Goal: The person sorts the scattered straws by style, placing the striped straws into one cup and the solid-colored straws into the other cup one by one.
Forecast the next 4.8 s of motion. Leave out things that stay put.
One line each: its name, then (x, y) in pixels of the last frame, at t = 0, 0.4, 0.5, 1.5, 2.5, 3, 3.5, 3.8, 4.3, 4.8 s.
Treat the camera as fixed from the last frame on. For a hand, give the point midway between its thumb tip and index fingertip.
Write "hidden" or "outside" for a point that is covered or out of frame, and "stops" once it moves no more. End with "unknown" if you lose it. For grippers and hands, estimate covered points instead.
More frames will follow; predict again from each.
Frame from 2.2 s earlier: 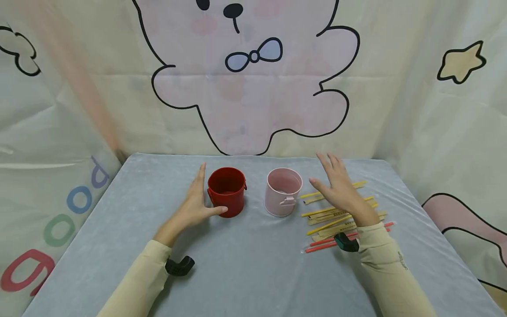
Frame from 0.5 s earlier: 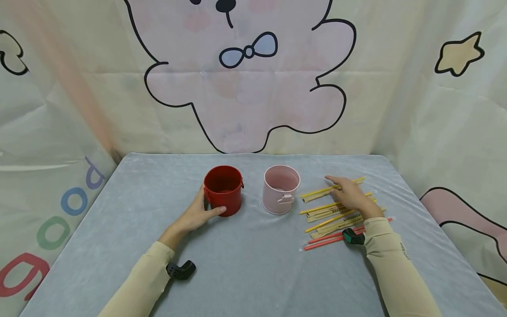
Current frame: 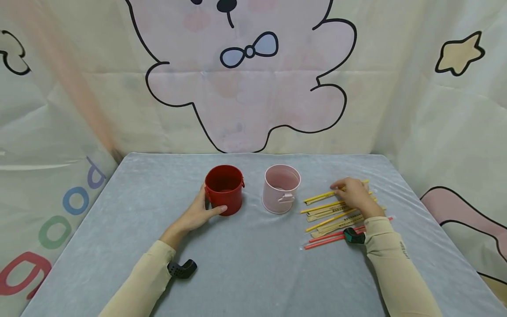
yellow straw: (336, 191) (338, 192) (338, 192) (336, 187) (336, 168) (341, 158) (334, 132) (320, 116) (266, 124) (237, 141)
right hand: (337, 190) (339, 193) (339, 194) (339, 188) (343, 170) (344, 163) (334, 142) (314, 131) (264, 133) (238, 145)

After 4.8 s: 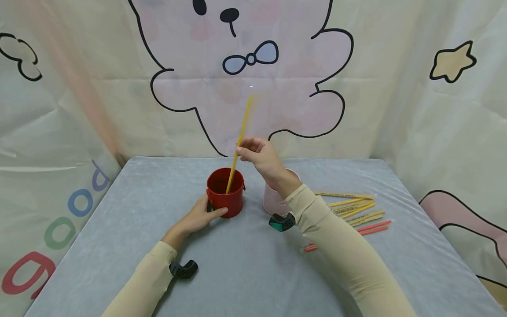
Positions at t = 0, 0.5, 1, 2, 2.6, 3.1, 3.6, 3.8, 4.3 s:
yellow straw: (239, 144) (230, 150) (226, 155) (211, 162) stops
right hand: (240, 148) (231, 159) (228, 164) (240, 159) (294, 164) (323, 171) (337, 178) (336, 188) (337, 202)

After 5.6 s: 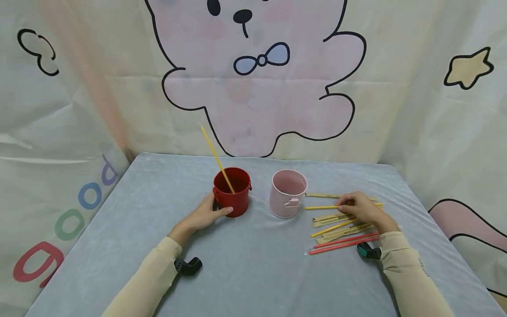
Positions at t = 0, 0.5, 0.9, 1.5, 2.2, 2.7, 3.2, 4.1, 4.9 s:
yellow straw: (343, 207) (342, 200) (343, 191) (347, 178) (351, 153) (340, 126) (320, 113) (262, 136) (242, 151)
right hand: (342, 208) (344, 201) (347, 193) (352, 179) (354, 157) (339, 135) (319, 120) (265, 136) (244, 152)

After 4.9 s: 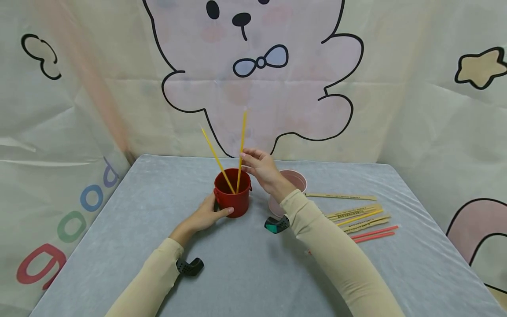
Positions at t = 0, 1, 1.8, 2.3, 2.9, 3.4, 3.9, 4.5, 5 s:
right hand: (244, 154) (241, 154) (247, 154) (265, 155) (301, 168) (326, 182) (338, 205) (349, 221) (346, 227)

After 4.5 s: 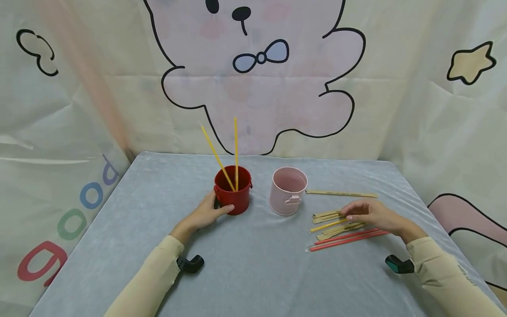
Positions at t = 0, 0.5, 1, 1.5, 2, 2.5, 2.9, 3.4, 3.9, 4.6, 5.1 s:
yellow straw: (345, 219) (351, 221) (355, 221) (355, 218) (353, 209) (348, 198) (334, 180) (313, 158) (294, 134) (264, 134) (249, 153)
right hand: (350, 218) (347, 225) (348, 226) (348, 221) (348, 213) (343, 200) (330, 182) (313, 157) (293, 130) (268, 129) (250, 153)

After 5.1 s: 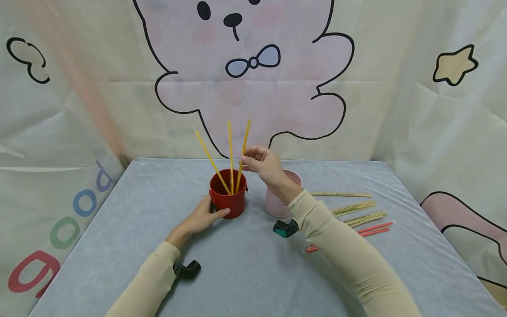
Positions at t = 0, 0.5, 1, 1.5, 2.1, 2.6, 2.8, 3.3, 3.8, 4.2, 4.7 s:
yellow straw: (243, 156) (233, 158) stops
pair of red straws: (365, 232) (365, 232) (365, 232) (365, 232) (365, 232) (365, 232) (348, 237) (348, 237) (351, 236) (347, 229) (343, 221)
right hand: (244, 156) (261, 152) (303, 172) (328, 198) (352, 216) (354, 232) (353, 234) (351, 237) (353, 237) (351, 229) (344, 220)

